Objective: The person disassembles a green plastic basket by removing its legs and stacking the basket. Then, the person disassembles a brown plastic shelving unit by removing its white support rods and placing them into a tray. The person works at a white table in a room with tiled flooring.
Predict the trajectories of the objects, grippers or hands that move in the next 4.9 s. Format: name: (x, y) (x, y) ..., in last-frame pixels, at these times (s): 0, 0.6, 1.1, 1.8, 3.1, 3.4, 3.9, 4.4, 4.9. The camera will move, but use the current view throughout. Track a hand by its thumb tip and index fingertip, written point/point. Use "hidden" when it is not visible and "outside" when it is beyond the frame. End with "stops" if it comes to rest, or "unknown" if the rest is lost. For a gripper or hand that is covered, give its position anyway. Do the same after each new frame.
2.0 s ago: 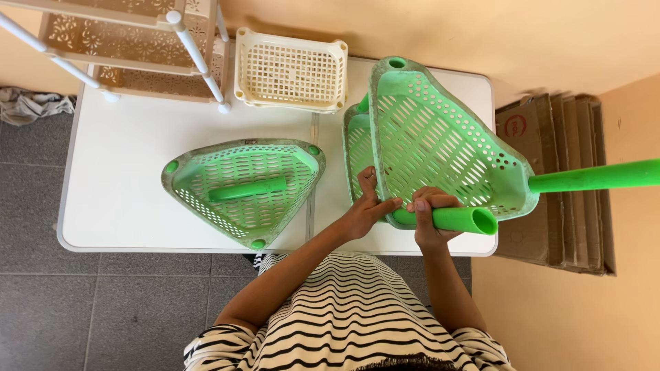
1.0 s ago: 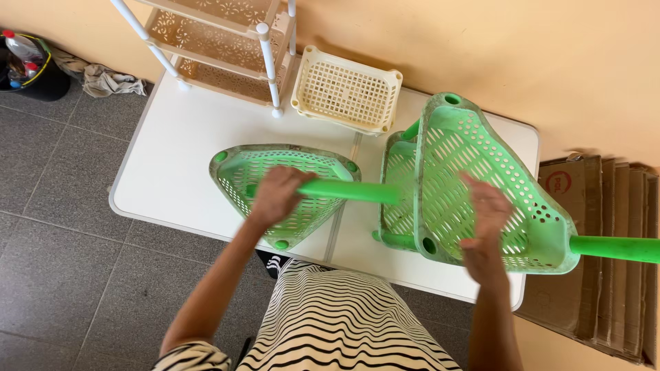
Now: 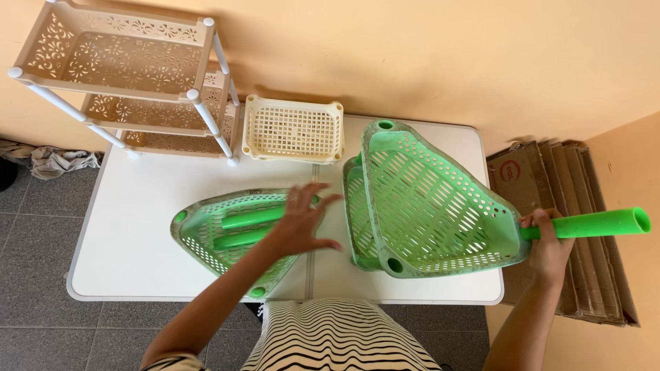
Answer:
green plastic tube: (586, 225) (599, 231) (607, 242) (652, 241) (362, 254) (278, 230) (251, 238) (260, 227) (260, 227)
left hand: (339, 250)/(336, 198) (406, 284)/(401, 262) (406, 295)/(399, 271) (397, 285)/(393, 263) (348, 279)/(352, 240) (281, 238)/(276, 215) (267, 241)/(272, 213) (382, 281)/(383, 266) (376, 282)/(378, 273)
right hand: (539, 210)/(537, 220) (543, 214)/(542, 229) (543, 225)/(540, 234) (552, 217)/(534, 232) (358, 257)/(357, 225) (386, 257)/(395, 218) (377, 290)/(382, 251) (373, 270)/(383, 254) (371, 269)/(372, 251)

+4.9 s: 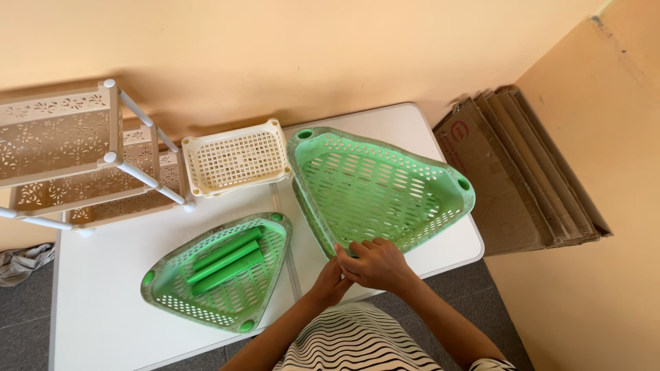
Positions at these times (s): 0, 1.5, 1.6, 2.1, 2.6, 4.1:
green triangular basket: (376, 191) (405, 198) (407, 196) (409, 190) (415, 191) (429, 184)
green triangular basket with feet: hidden (377, 270) (376, 270) (342, 270) (334, 242) (365, 219)
left hand: (357, 272)/(357, 263) (327, 250)/(330, 222) (333, 247)/(336, 230) (341, 250)/(336, 227) (348, 258)/(344, 230) (355, 104)/(348, 80)
right hand: (343, 264)/(338, 247) (469, 239)/(460, 226) (458, 233)/(439, 221) (349, 264)/(347, 234) (364, 251)/(338, 237) (493, 279)/(506, 240)

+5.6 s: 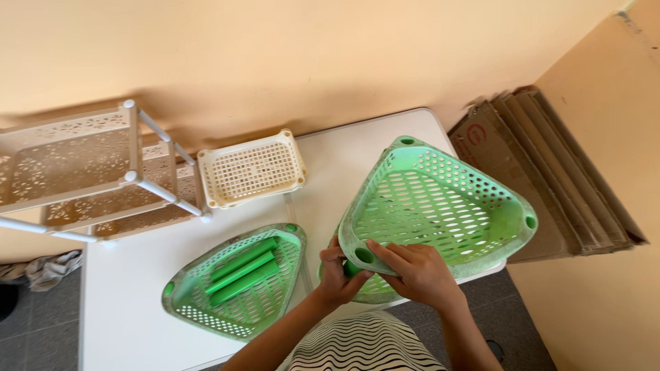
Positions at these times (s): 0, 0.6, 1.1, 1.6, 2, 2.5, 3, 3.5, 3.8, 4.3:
green triangular basket: (433, 211) (434, 212) (422, 207) (331, 236) (253, 253) (252, 269) (256, 272) (256, 269) (250, 271) (245, 271)
green triangular basket with feet: (379, 286) (371, 287) (358, 223) (380, 217) stops
left hand: (372, 270)/(346, 251) (367, 281)/(346, 261) (369, 272)/(354, 256) (175, 247)/(239, 203) (195, 295)/(183, 278) (253, 342)/(232, 331) (226, 332)/(218, 329) (248, 313)/(231, 316) (256, 314)/(221, 322) (279, 268)/(255, 262)
right hand: (378, 273)/(368, 239) (380, 274)/(361, 257) (419, 272)/(417, 268) (327, 335)/(308, 350) (287, 326)/(273, 307) (322, 268)/(307, 248) (305, 215)/(288, 219) (309, 235)/(320, 222) (293, 276)/(287, 254) (362, 282)/(360, 232)

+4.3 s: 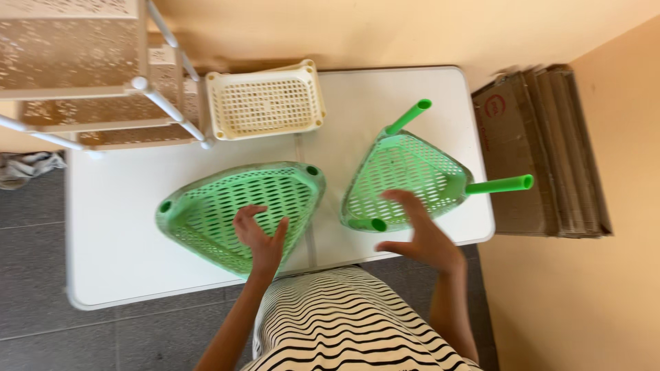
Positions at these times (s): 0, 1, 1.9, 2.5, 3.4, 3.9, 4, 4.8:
green plastic tube: (366, 224) (374, 231) (368, 231) (384, 227) (388, 242) (379, 241) (379, 245) (306, 226)
left hand: (287, 221)/(263, 211) (361, 239)/(358, 221) (362, 231)/(362, 211) (366, 230)/(355, 211) (359, 229)/(357, 210) (358, 228)/(359, 216) (358, 228)/(358, 213) (268, 212)/(272, 204)
right hand: (381, 251)/(387, 200) (355, 233)/(362, 239) (351, 228)/(360, 232) (362, 222)/(368, 227) (355, 233)/(363, 236) (342, 232)/(353, 235) (342, 238)/(352, 238) (356, 224)/(344, 218)

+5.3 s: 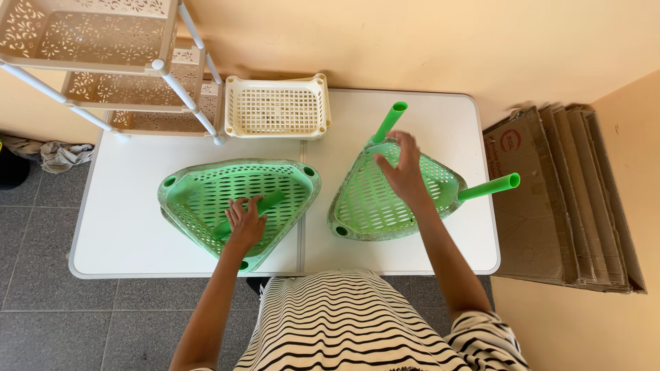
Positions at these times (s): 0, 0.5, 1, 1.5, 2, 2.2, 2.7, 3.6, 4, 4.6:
green triangular basket with feet: (392, 194) (393, 194) (412, 196) (391, 200) (395, 201) (407, 202) (409, 191) (415, 191) (404, 186) (400, 185)
green plastic tube: (390, 122) (394, 124) (446, 184) (450, 269) (464, 314) (483, 328) (500, 292) (488, 311) (485, 287) (492, 279)
left hand: (267, 216)/(260, 194) (298, 219)/(290, 195) (370, 212)/(361, 157) (384, 278)/(375, 243) (392, 302)/(380, 275) (402, 308)/(384, 282) (410, 291)/(397, 262) (406, 289)/(390, 269) (415, 284)/(400, 258) (413, 282)/(401, 259)
right hand: (373, 159)/(386, 136) (389, 114)/(396, 109) (448, 177)/(449, 172) (451, 254)/(445, 256) (491, 333)/(481, 321) (520, 351)/(505, 337) (459, 277)/(450, 281) (460, 296)/(453, 296) (476, 272)/(459, 273) (499, 275)/(471, 270)

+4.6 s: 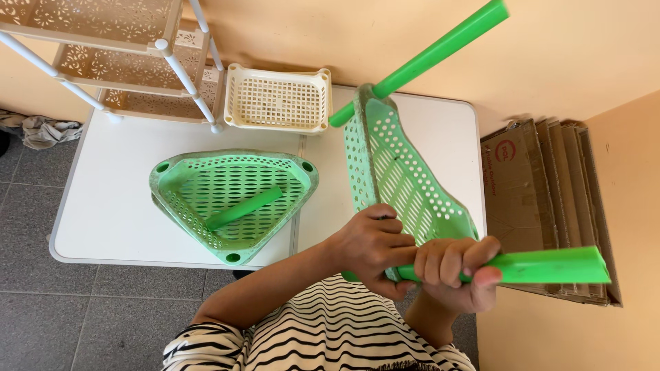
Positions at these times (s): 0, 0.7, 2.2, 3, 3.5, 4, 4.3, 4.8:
green triangular basket with feet: (402, 185) (406, 186) (380, 195) (400, 208) (364, 187) (357, 183) (358, 190) (431, 189)
green plastic tube: (500, 268) (491, 276) (469, 222) (536, 271) (481, 266) (415, 237) (409, 215) (276, 195)
left hand: (411, 280)/(400, 257) (406, 277)/(400, 253) (397, 269)/(381, 245) (389, 296)/(391, 258) (399, 257)/(400, 222) (387, 287)/(402, 215) (389, 254)/(399, 214) (270, 205)/(268, 192)
right hand: (497, 275)/(469, 271) (499, 275)/(468, 266) (477, 223)/(452, 233) (520, 268)/(494, 281) (440, 263)/(419, 241) (395, 247)/(401, 196) (406, 229)/(407, 203) (533, 223)/(514, 228)

